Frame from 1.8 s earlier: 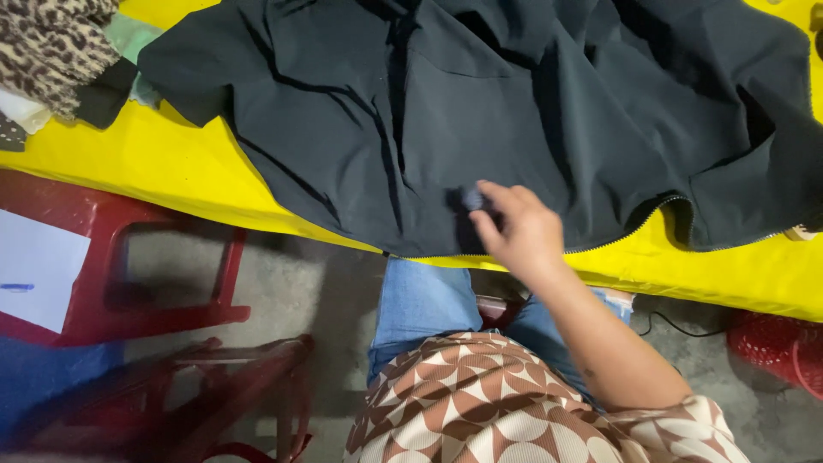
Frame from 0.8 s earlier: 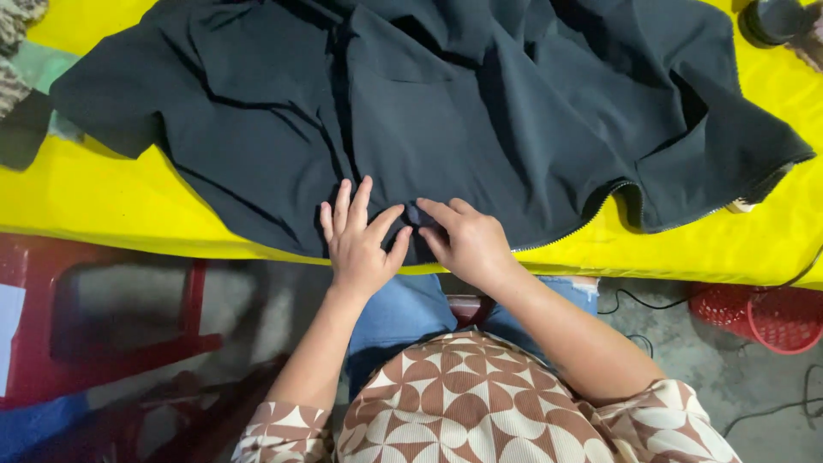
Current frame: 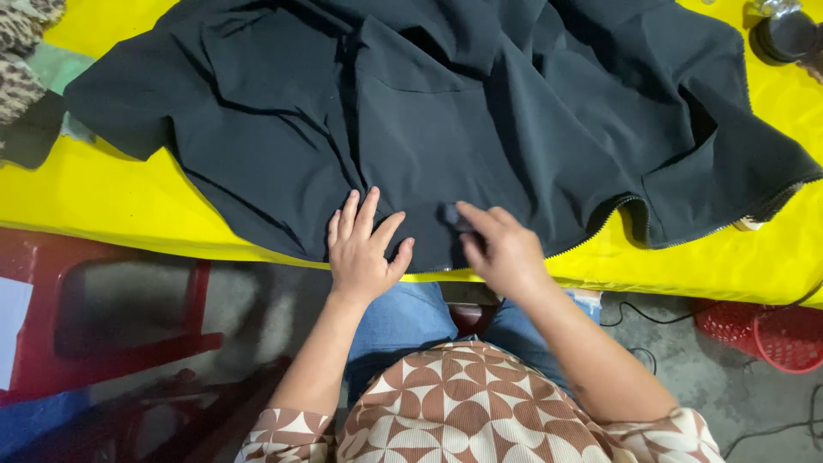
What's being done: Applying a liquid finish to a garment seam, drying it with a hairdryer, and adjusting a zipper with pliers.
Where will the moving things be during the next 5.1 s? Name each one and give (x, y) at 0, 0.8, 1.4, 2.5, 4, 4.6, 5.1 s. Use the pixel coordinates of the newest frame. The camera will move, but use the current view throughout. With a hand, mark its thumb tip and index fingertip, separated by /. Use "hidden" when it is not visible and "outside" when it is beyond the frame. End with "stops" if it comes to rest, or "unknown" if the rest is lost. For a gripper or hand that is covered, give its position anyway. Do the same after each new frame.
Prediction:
wooden stick applicator with blue cloth tip: (463, 224) (500, 221) (489, 229) (442, 242) (464, 246) (465, 278) (455, 284)
left hand: (412, 238)/(403, 215) (412, 238)/(402, 215) (412, 238)/(402, 215) (412, 239)/(403, 216) (415, 245)/(402, 219) (464, 278)/(454, 247) (442, 267)/(435, 233)
right hand: (466, 241)/(461, 208) (503, 238)/(499, 205) (493, 250)/(489, 217) (458, 261)/(447, 231) (470, 257)/(467, 228) (466, 295)/(469, 267) (469, 311)/(460, 307)

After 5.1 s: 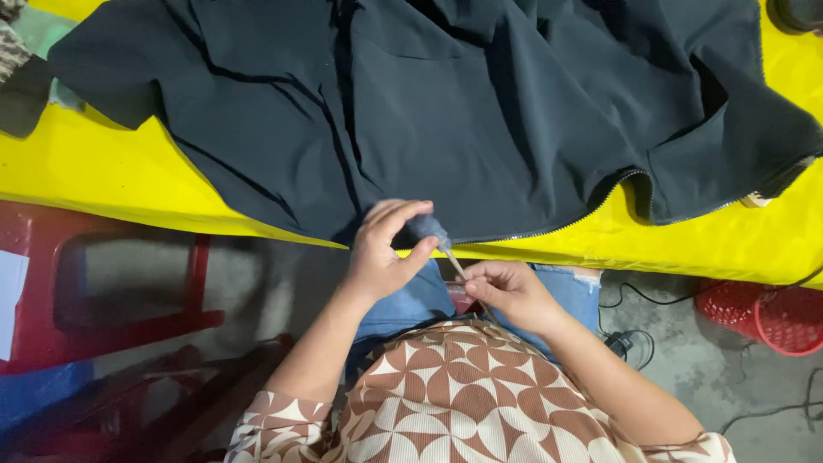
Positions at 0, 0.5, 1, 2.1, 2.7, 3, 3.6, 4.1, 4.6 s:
wooden stick applicator with blue cloth tip: (450, 256) (432, 229) (477, 222) (453, 210) (423, 211) (494, 201) (484, 194) (436, 204) (462, 201)
left hand: (437, 238)/(430, 203) (405, 206)/(396, 188) (405, 208)/(397, 188) (404, 210)/(394, 183) (404, 209)/(387, 172) stops
right hand: (464, 284)/(455, 280) (447, 259)/(444, 243) (479, 255)/(477, 219) (466, 244)/(455, 214) (439, 247)/(429, 217) (501, 235)/(498, 203) (495, 230)/(490, 200) (455, 235)/(444, 204) (476, 242)/(473, 200)

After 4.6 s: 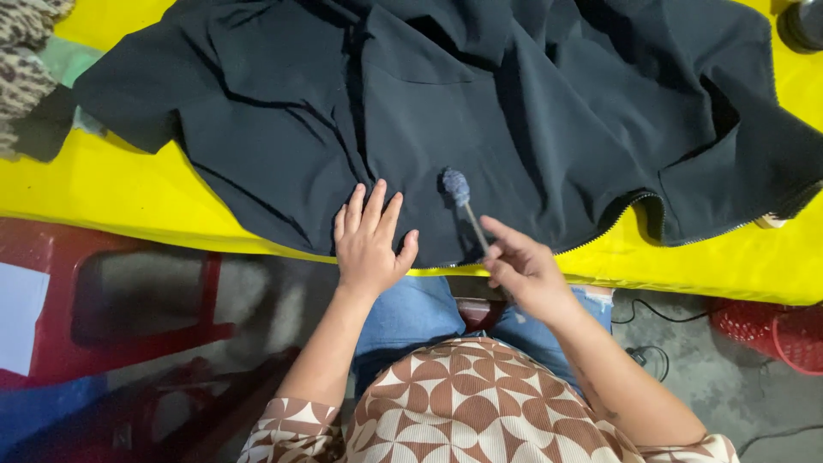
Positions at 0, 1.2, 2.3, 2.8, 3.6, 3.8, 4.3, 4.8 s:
wooden stick applicator with blue cloth tip: (475, 224) (437, 255) (494, 241) (495, 245) (504, 246) (444, 260) (496, 242) (482, 231)
right hand: (489, 265)/(485, 223) (451, 299)/(445, 307) (497, 282)/(484, 285) (504, 284)/(493, 286) (510, 284)/(497, 288) (464, 296)/(454, 302) (502, 284)/(491, 287) (490, 266)/(480, 270)

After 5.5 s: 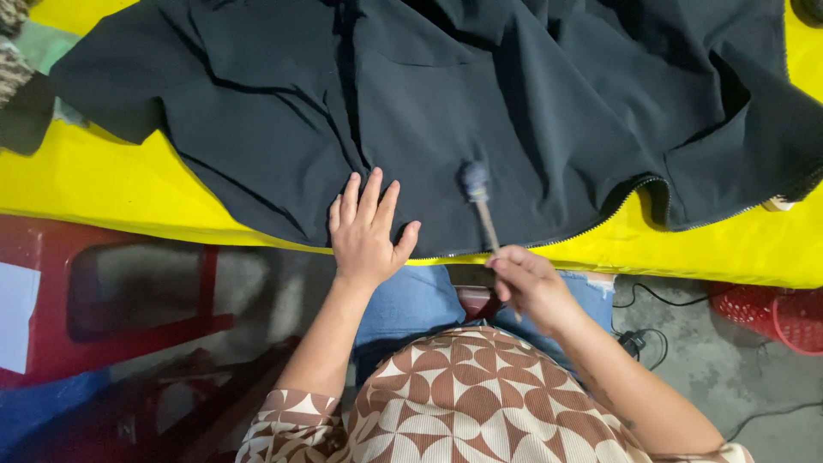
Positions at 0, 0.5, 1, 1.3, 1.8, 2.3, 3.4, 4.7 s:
wooden stick applicator with blue cloth tip: (489, 226) (446, 248) (467, 238) (443, 251) (447, 241) (503, 227) (434, 236) (439, 232)
right hand: (498, 262)/(486, 268) (464, 283)/(458, 294) (481, 276)/(469, 287) (462, 284)/(457, 301) (466, 278)/(458, 294) (513, 263)/(500, 272) (452, 267)/(441, 281) (459, 261)/(448, 276)

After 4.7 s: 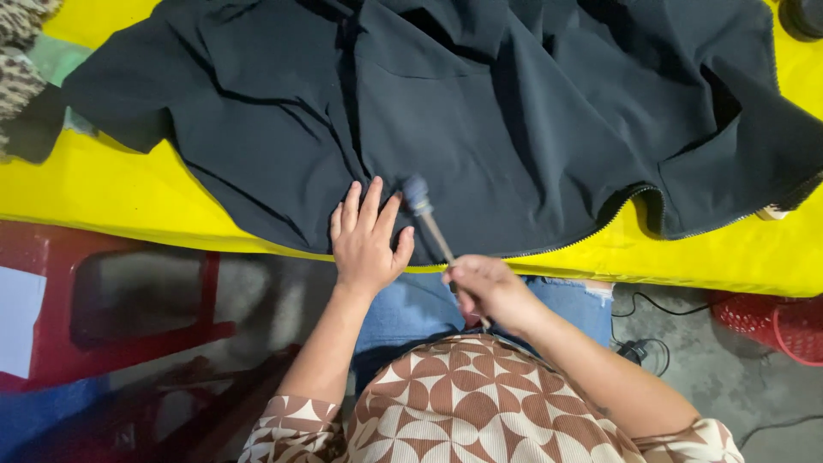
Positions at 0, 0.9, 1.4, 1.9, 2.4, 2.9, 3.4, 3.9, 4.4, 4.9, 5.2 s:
wooden stick applicator with blue cloth tip: (438, 239) (442, 251) (475, 238) (503, 232) (452, 246) (442, 239) (496, 221) (459, 229) (422, 243) (493, 219) (430, 250)
left hand: (409, 226)/(399, 196) (409, 228)/(400, 195) (409, 227)/(400, 194) (408, 228)/(400, 194) (408, 229)/(400, 194) (410, 228)/(399, 196) (410, 226)/(401, 193) (410, 229)/(389, 196) (404, 228)/(384, 187) (404, 227)/(395, 194) (403, 227)/(394, 191)
right hand: (458, 268)/(447, 282) (461, 279)/(452, 297) (492, 269)/(480, 285) (514, 263)/(501, 278) (474, 275)/(464, 291) (462, 270)/(453, 286) (507, 256)/(492, 265) (474, 258)/(463, 269) (444, 267)/(434, 281) (502, 250)/(488, 259) (451, 277)/(443, 293)

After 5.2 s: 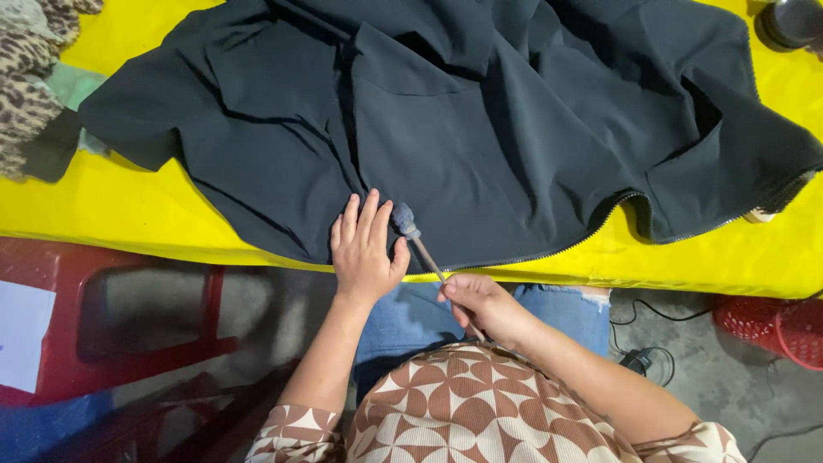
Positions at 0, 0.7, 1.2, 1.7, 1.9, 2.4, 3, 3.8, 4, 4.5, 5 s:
wooden stick applicator with blue cloth tip: (428, 258) (434, 255) (489, 246) (450, 262) (486, 248) (435, 262) (454, 251) (435, 251) (439, 250) (438, 252) (496, 233)
right hand: (449, 284)/(441, 300) (456, 284)/(448, 300) (506, 277)/(495, 290) (473, 288)/(463, 306) (504, 279)/(494, 294) (459, 290)/(453, 309) (475, 280)/(464, 298) (459, 282)/(452, 297) (461, 280)/(452, 294) (461, 283)/(449, 295) (511, 266)/(494, 274)

